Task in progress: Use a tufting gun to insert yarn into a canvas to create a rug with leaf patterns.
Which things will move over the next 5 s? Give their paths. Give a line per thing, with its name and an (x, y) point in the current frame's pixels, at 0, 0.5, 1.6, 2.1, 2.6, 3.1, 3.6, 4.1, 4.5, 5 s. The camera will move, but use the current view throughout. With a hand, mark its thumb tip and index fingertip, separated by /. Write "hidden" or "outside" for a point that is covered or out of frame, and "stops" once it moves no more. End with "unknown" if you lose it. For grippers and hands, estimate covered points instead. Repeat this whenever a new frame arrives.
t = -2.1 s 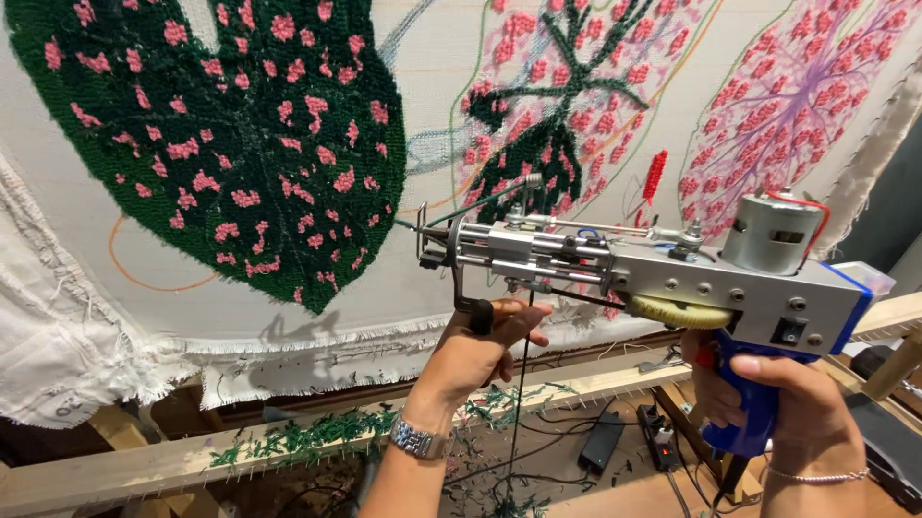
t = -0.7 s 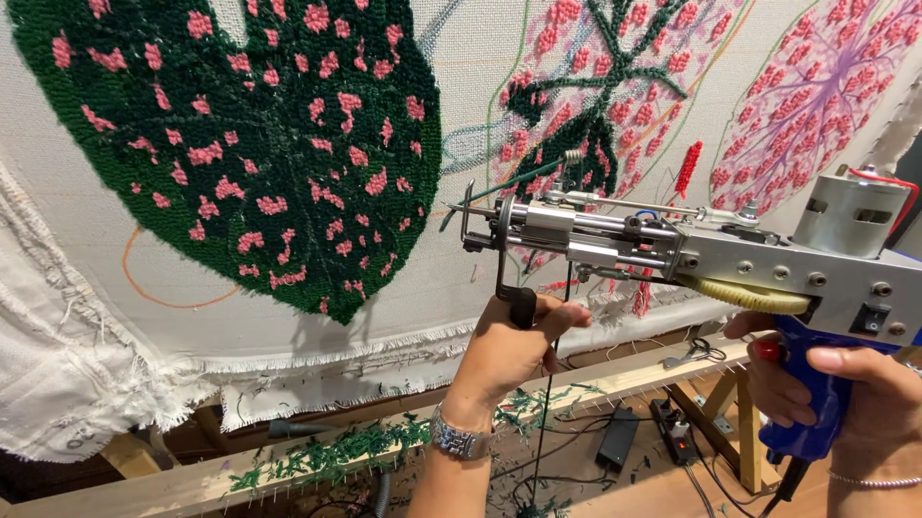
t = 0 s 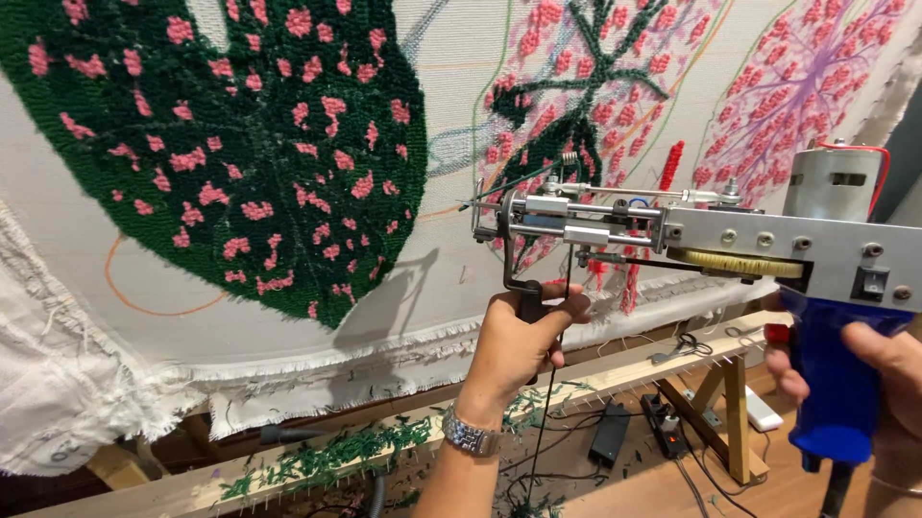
silver and blue tufting gun: (738, 242) (788, 240) (809, 161) (736, 161) (736, 158) (786, 167) (859, 173) (811, 178) (801, 177) (748, 163)
left hand: (579, 303)/(580, 296) (615, 270)/(615, 275) (620, 193)/(620, 203) (582, 175)/(587, 189) (583, 166)/(589, 177) (612, 188)/(627, 170) (653, 201)/(661, 215) (636, 207)/(647, 219) (633, 206)/(642, 218) (622, 195)/(613, 206)
right hand: (826, 336)/(765, 327) (890, 317)/(839, 311) (914, 243)/(857, 243) (790, 238)/(774, 235) (759, 241)/(741, 249) (825, 260)/(789, 245) outside/(841, 279) (873, 275)/(831, 274) (866, 272)/(816, 266) (797, 253)/(764, 246)

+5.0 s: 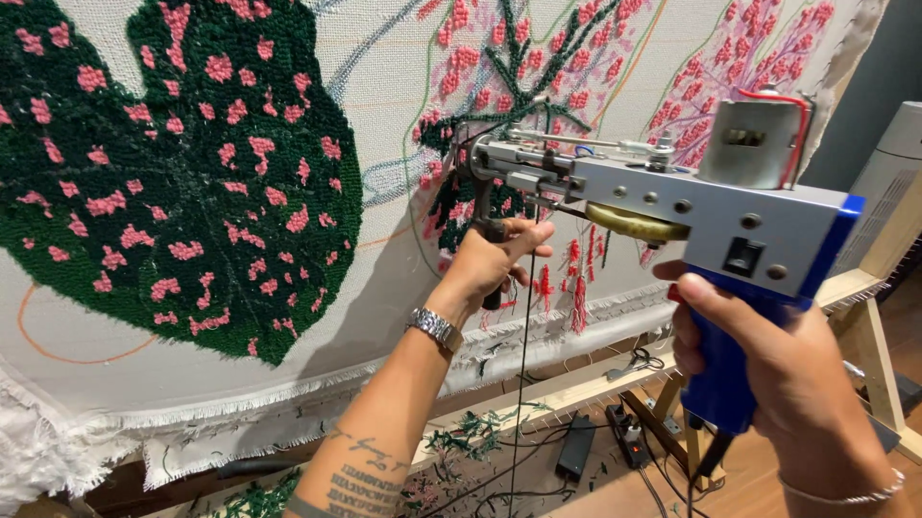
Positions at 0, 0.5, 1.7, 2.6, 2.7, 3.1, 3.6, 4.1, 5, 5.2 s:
silver and blue tufting gun: (651, 199) (609, 195) (713, 198) (717, 215) (709, 219) (687, 209) (635, 201) (605, 188) (650, 180) (686, 201)
left hand: (548, 228)/(545, 238) (526, 214)/(523, 224) (560, 219)/(575, 222) (576, 278)/(568, 278) (574, 283)/(566, 281) (570, 274)/(562, 271) (547, 233)/(545, 235) (526, 218)/(525, 225) (539, 216)/(545, 204) (544, 237)/(566, 208)
right hand: (689, 285)/(667, 277) (626, 274)/(621, 271) (762, 291)/(723, 282) (777, 307)/(736, 294) (769, 311)/(737, 292) (743, 291)/(719, 286) (660, 287)/(651, 269) (626, 267)/(625, 271) (683, 260)/(663, 255) (730, 287)/(690, 279)

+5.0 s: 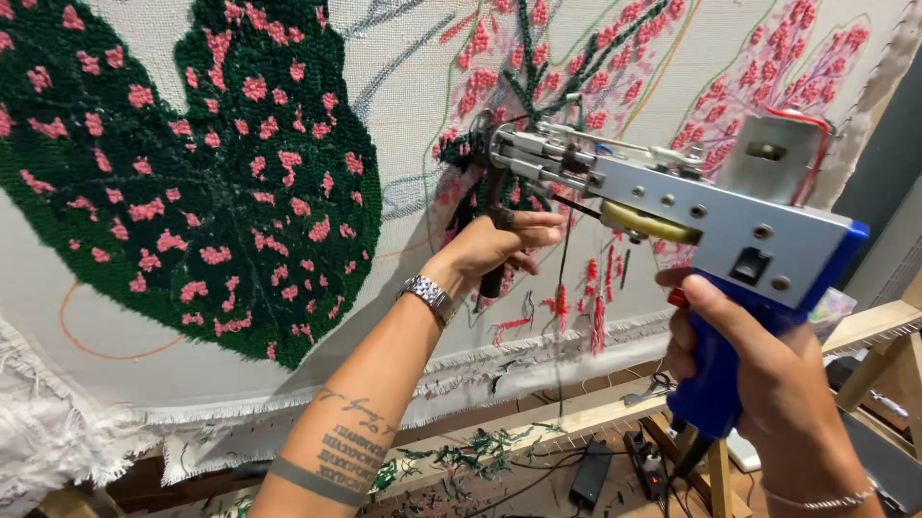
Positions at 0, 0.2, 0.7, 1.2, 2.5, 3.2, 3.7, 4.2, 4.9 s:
silver and blue tufting gun: (666, 203) (701, 225) (759, 248) (814, 255) (749, 275) (751, 269) (754, 267) (749, 260) (764, 255)
left hand: (555, 234)/(563, 223) (559, 255)/(582, 228) (607, 268)/(608, 268) (515, 202)/(490, 174) (473, 177)/(463, 177) (594, 281)/(606, 281) (605, 303)/(605, 311) (608, 292)/(612, 289) (609, 276)/(615, 278)
right hand: (694, 284)/(675, 278) (743, 313)/(705, 302) (814, 352)/(762, 327) (868, 369)/(800, 354) (808, 376)/(761, 352) (826, 367)/(766, 348) (820, 367)/(769, 355) (806, 358)/(765, 346) (834, 356)/(780, 350)

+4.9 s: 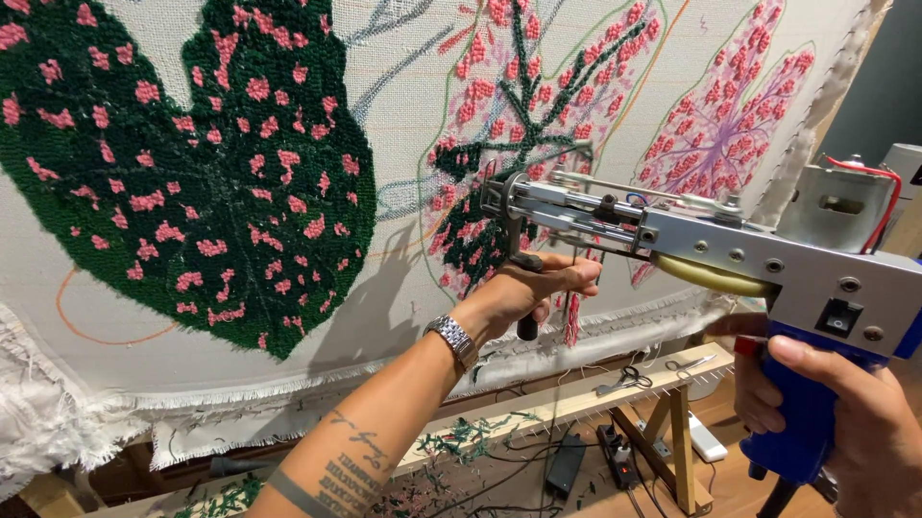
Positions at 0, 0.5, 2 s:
silver and blue tufting gun: (725, 252) (736, 249) (670, 212)
left hand: (587, 270)/(594, 272) (593, 265)/(600, 279) (574, 262)/(564, 272)
right hand: (782, 341)/(738, 337) (793, 341)/(740, 345) (723, 290)/(687, 295)

